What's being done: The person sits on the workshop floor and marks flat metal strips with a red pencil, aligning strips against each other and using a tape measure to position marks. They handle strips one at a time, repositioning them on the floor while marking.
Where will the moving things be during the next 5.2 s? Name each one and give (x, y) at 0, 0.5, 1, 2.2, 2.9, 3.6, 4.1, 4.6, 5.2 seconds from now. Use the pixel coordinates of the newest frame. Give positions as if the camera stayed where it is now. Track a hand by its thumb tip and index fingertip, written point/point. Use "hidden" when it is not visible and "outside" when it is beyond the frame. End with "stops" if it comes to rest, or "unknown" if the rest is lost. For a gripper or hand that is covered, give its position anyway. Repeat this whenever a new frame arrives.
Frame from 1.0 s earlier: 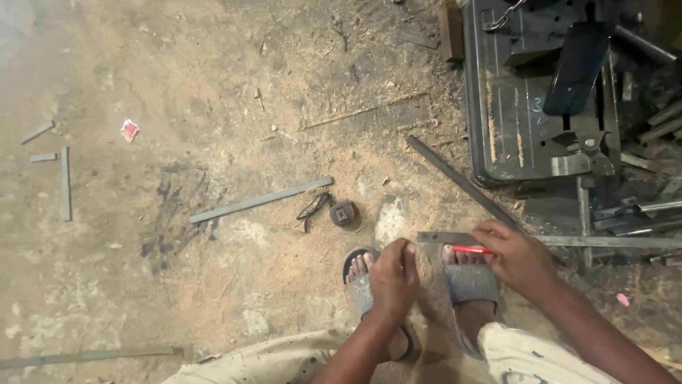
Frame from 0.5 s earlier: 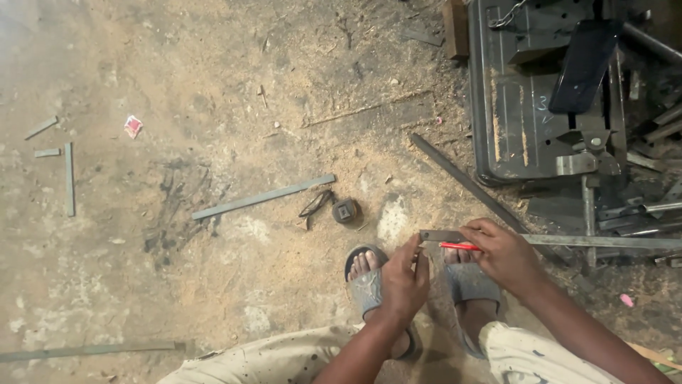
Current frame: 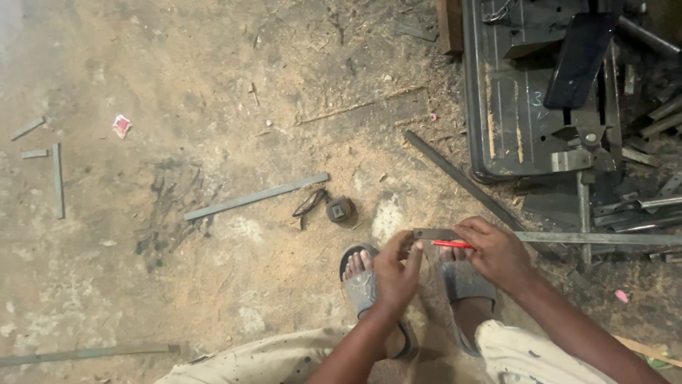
red pencil: (454, 244) (463, 248) (466, 250) (533, 231) (510, 258) (499, 255) (496, 255) (457, 244) (426, 227)
left hand: (419, 245)/(410, 230) (420, 236)/(421, 239) (420, 238)/(422, 238) (444, 236)/(448, 235) (453, 237)/(455, 235) (452, 239)/(456, 239) (453, 239)/(456, 242) (445, 242)/(450, 247) (454, 242)/(457, 251)
right hand: (473, 252)/(454, 228) (474, 256)/(464, 228) (485, 258)/(468, 230) (518, 231)/(503, 228) (487, 254)/(484, 240) (479, 255)/(475, 241) (481, 257)/(475, 243) (438, 248)/(431, 235) (435, 237)/(430, 229)

